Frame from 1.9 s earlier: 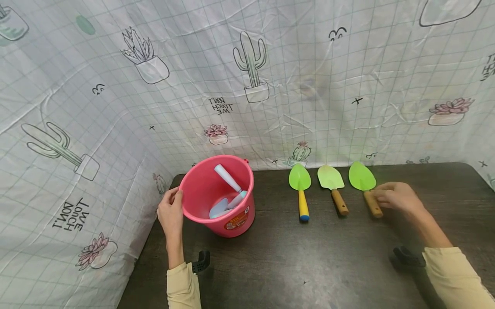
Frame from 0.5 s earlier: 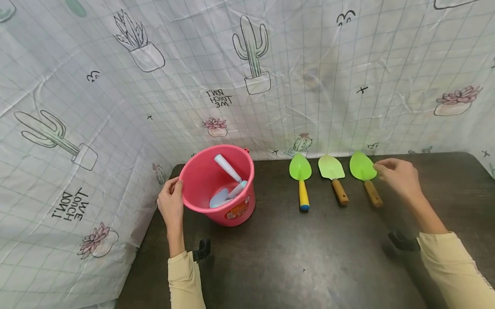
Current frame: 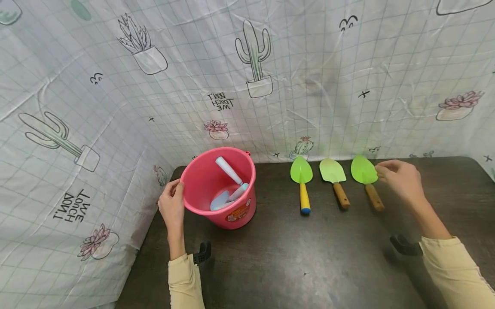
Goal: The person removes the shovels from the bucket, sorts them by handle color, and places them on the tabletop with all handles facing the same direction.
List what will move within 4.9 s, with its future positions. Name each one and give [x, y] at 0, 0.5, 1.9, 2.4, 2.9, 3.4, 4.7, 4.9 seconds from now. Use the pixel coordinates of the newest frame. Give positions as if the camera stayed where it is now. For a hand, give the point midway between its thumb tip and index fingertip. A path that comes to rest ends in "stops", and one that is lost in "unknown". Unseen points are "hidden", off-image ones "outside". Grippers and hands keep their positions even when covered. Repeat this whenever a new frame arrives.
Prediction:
right hand: [383, 166] [381, 162] [345, 154] [331, 155] [320, 156] [307, 158] [271, 165] [265, 165]

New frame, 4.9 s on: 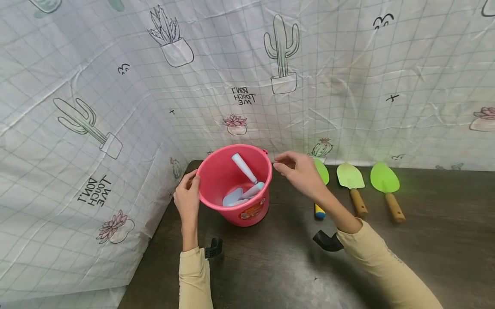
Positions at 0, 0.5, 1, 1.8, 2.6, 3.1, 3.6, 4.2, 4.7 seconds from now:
right hand: [283, 163] [270, 165] [258, 168] [248, 165] [244, 160] [248, 162] [246, 166] stops

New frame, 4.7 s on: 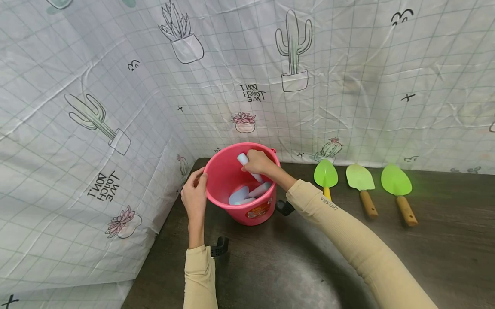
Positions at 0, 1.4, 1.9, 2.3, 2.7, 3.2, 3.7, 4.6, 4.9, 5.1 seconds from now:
light blue shovel: [256, 175] [255, 169] [255, 166] [254, 165] [256, 169] [258, 167] [258, 165] [258, 165] [262, 163] [264, 162]
right hand: [253, 167] [248, 154] [252, 147] [259, 140] [267, 149] [272, 149] [276, 154] [270, 166] [272, 163] [274, 160]

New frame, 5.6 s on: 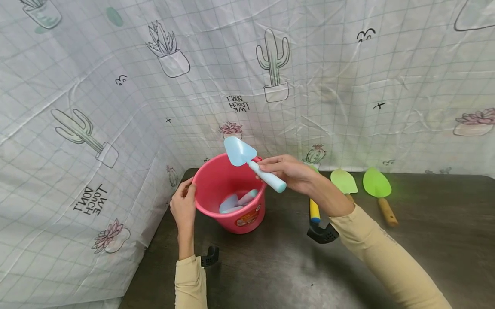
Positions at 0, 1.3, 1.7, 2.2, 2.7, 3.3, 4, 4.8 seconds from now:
light blue shovel: [254, 167] [272, 171] [278, 173] [281, 175] [281, 174] [288, 179] [299, 179] [310, 195]
right hand: [267, 166] [282, 169] [288, 172] [290, 174] [290, 175] [297, 178] [308, 180] [318, 197]

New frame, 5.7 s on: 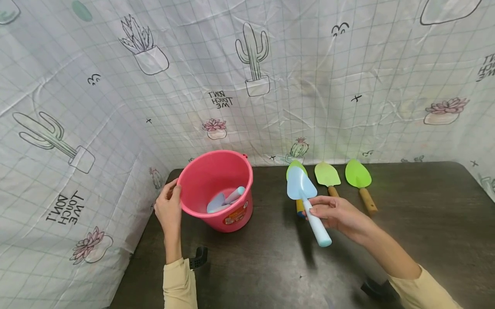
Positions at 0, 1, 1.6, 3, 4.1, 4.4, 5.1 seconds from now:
light blue shovel: [308, 206] [306, 227] [306, 238] [309, 259] stops
right hand: [314, 208] [311, 228] [312, 240] [315, 261] [315, 264] [315, 265] [314, 246]

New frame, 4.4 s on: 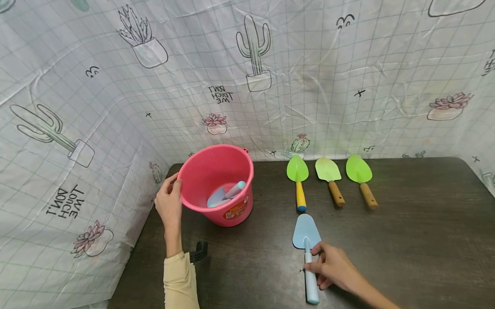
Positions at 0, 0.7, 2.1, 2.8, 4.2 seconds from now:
right hand: [315, 260] [314, 242] [299, 210] [290, 199] [255, 169]

